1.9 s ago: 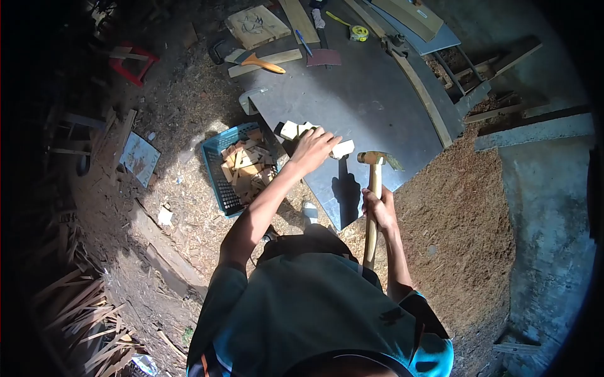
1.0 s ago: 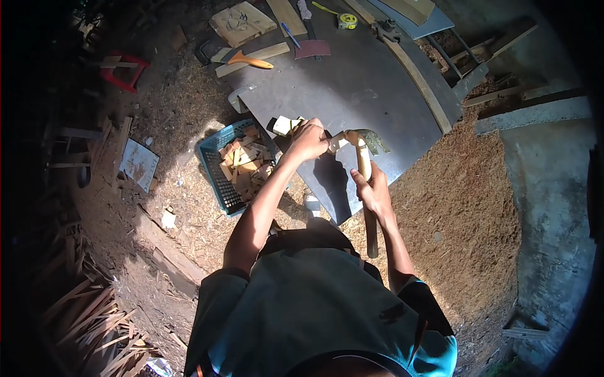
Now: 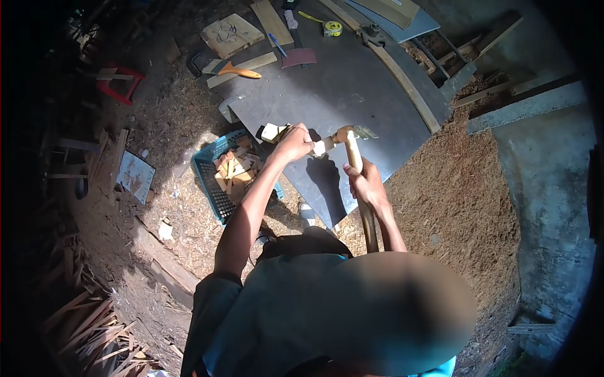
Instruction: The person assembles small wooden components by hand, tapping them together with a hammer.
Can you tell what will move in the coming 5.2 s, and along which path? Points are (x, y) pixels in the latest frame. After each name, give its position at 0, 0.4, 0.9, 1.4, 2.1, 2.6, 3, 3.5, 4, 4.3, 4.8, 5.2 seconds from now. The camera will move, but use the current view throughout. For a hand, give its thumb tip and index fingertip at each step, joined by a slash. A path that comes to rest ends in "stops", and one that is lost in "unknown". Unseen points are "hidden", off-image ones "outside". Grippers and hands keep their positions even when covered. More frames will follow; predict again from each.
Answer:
claw hammer with wooden handle: (357, 166) (359, 167) (356, 170) (359, 173) (400, 189) (361, 127) (336, 127) (360, 127) (343, 118) (339, 105) (343, 100) (344, 117)
long assembly of pale wooden pieces: (293, 139) (293, 140) (291, 140) (290, 139) (301, 155) (302, 162) stops
small pale wooden block: (325, 145) (325, 147) (323, 151) (322, 152) (331, 152) (333, 155) hidden hidden hidden hidden hidden hidden
left hand: (313, 144)/(306, 143) (312, 143)/(306, 142) (314, 143)/(307, 142) (312, 144)/(306, 143) (292, 164)/(293, 141) (299, 173)/(296, 147) (296, 171)/(299, 150) (299, 171)/(296, 153) (300, 171)/(296, 152) (300, 171)/(299, 151) (300, 171)/(301, 152) (300, 174)/(301, 158)
right hand: (346, 166)/(349, 170) (347, 168)/(350, 169) (348, 169)/(351, 174) (347, 175)/(352, 183) (383, 190)/(392, 181) (342, 140)/(349, 140) (324, 136)/(330, 134) (341, 131)/(346, 130) (330, 124)/(338, 126) (324, 106)/(332, 109) (329, 97)/(336, 102) (326, 117)/(333, 120)

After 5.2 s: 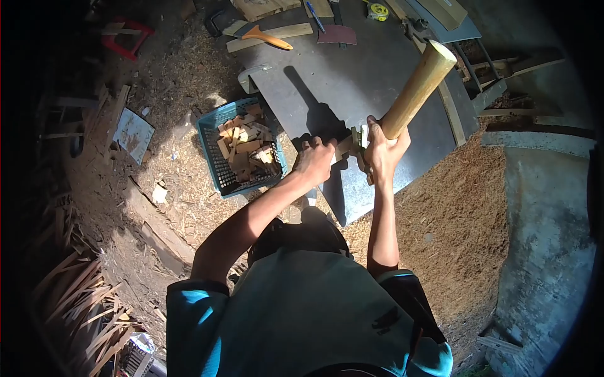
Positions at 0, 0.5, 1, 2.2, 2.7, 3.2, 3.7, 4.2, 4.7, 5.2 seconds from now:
claw hammer with wooden handle: (393, 123) (402, 150) (377, 166) (358, 240) (418, 261) (402, 230) (407, 190) (387, 212) (377, 253) (409, 259)
long assembly of pale wooden pieces: (330, 155) (333, 156) (302, 161) (297, 167) (314, 182) (312, 181) (312, 183) (310, 181) (308, 181) (316, 193)
small pale wooden block: hidden hidden (327, 151) hidden (335, 166) (333, 166) (334, 167) (333, 169) hidden hidden
left hand: (323, 168)/(327, 149) (322, 168)/(328, 147) (298, 182)/(304, 157) (292, 181)/(297, 148) (310, 199)/(310, 171) (308, 200)/(306, 166) (307, 200)/(306, 168) (306, 197)/(306, 166) (305, 197)/(304, 167) (313, 194)/(293, 176)
right hand: (373, 119)/(380, 123) (383, 141)/(390, 142) (380, 132)/(395, 136) (382, 277)/(381, 269) (454, 271)/(444, 271) (440, 174)/(439, 194) (501, 157)/(486, 177) (442, 130)/(439, 149) (448, 237)/(438, 235) (457, 255)/(446, 254)

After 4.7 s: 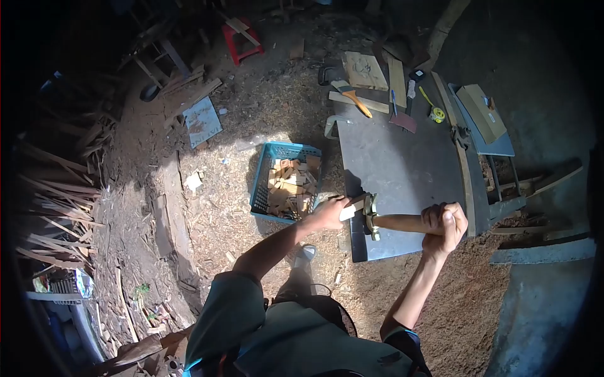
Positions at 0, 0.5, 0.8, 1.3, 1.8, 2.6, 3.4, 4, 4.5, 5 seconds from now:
claw hammer with wooden handle: (399, 222) (416, 256) (421, 267) (423, 282) (416, 262) (436, 228) (439, 196) (428, 197) (442, 213) (465, 193)
long assembly of pale wooden pieces: (345, 209) (351, 215) (350, 209) (351, 207) (369, 200) (391, 181) (387, 178) (389, 177) (396, 188) (395, 187)
left hand: (338, 221)/(347, 198) (347, 218)/(344, 188) (343, 222)/(342, 186) (338, 222)/(343, 189) (356, 208)/(369, 180) (392, 192)/(378, 171) (386, 185)/(377, 176) (386, 188)/(378, 176) (394, 197)/(392, 176) (392, 195)/(389, 184)
right hand: (449, 210)/(442, 219) (454, 262)/(445, 267) (440, 284)/(435, 285) (429, 320)/(423, 310) (446, 291)/(442, 289) (426, 242)/(427, 240) (431, 206)/(431, 206) (423, 210)/(422, 211) (438, 225)/(438, 226) (453, 203)/(456, 207)

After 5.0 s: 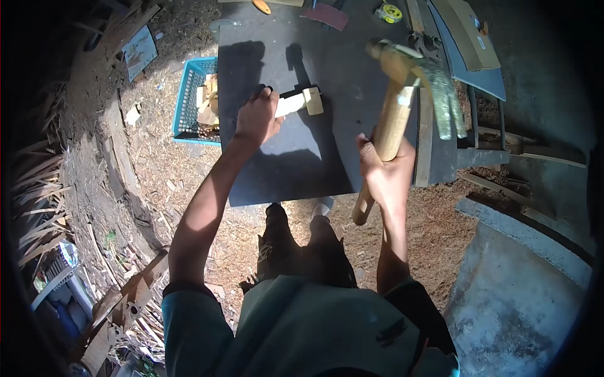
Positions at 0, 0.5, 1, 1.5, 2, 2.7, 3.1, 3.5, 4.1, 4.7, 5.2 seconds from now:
claw hammer with wooden handle: (390, 130) (368, 164) (364, 179) (425, 128) (340, 135) (388, 138) (375, 139) (376, 139) (373, 137) (375, 142) (387, 159)
long assembly of pale wooden pieces: (284, 106) (283, 102) (275, 104) (288, 98) (282, 97) (275, 104) (275, 104) (275, 104) (275, 104) (288, 112) (297, 140)
small pale wooden block: (313, 101) (314, 91) (319, 89) (314, 86) (313, 89) (331, 137) (197, 143) (61, 174) hidden hidden hidden
left hand: (280, 117)/(274, 102) (281, 116)/(270, 96) (323, 103)/(312, 81) (286, 108)/(274, 93) (279, 121)/(268, 107) (334, 147)/(333, 131) unknown
right hand: (359, 145)/(365, 153) (349, 187)/(352, 184) (350, 194)/(354, 197) (396, 138)/(400, 147) (334, 158)/(334, 154) (385, 158)/(391, 153) (375, 162)/(385, 151) (373, 158)/(385, 150) (370, 158)/(383, 142) (374, 160)/(385, 153) (379, 169)/(383, 159)

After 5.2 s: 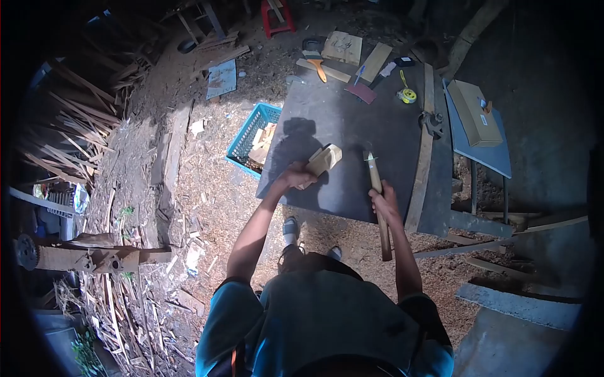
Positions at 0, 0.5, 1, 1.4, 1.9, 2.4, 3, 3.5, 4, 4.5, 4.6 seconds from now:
claw hammer with wooden handle: (377, 187) (357, 177) (371, 170) (348, 187) (348, 170) (353, 171) (353, 159) (361, 165) (381, 200) (376, 185) (374, 185)
long assembly of pale wooden pieces: (319, 164) (325, 170) (318, 166) (318, 160) (317, 161) (318, 161) (319, 162) (320, 163) (324, 157) (325, 150) (327, 150)
left hand: (316, 181)/(312, 173) (314, 190)/(312, 179) (313, 181)/(309, 181) (311, 175)/(303, 160) (311, 174)/(304, 159) (310, 174)/(304, 159) (309, 174)/(304, 163) (309, 173)/(305, 153) (322, 170)/(315, 146) (321, 161)/(314, 148) (322, 164)/(320, 145)
right hand: (369, 191)/(375, 188) (353, 188)/(359, 187) (360, 177)/(367, 179) (344, 199)/(349, 197) (348, 180)/(351, 173) (342, 180)/(346, 179) (347, 177)/(350, 176) (354, 174)/(357, 173) (376, 204)/(378, 204) (372, 194)/(382, 192) (370, 192)/(382, 189)

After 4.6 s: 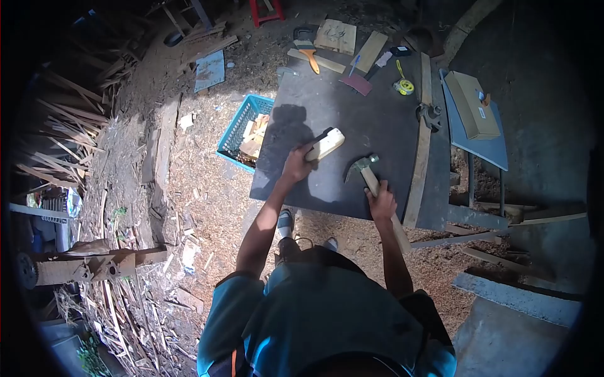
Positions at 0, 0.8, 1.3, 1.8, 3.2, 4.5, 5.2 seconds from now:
claw hammer with wooden handle: (373, 184) (373, 195) (369, 184) (336, 176) (323, 130) (290, 133) (306, 145)
long assembly of pale wooden pieces: (323, 147) (298, 163) (304, 161) (307, 165) (303, 156) (298, 151) (294, 151)
left hand: (318, 161)/(315, 142) (298, 165)/(298, 158) (298, 158)/(293, 166) (305, 177)/(298, 162) (303, 168)/(291, 159) (300, 164)/(288, 155) (296, 157)/(285, 149)
right hand: (369, 189)/(381, 186) (319, 160)/(306, 154) (369, 198)/(382, 188) (327, 187)/(336, 185) (326, 149)/(334, 146) (303, 152)/(311, 147) (321, 160)/(323, 153)

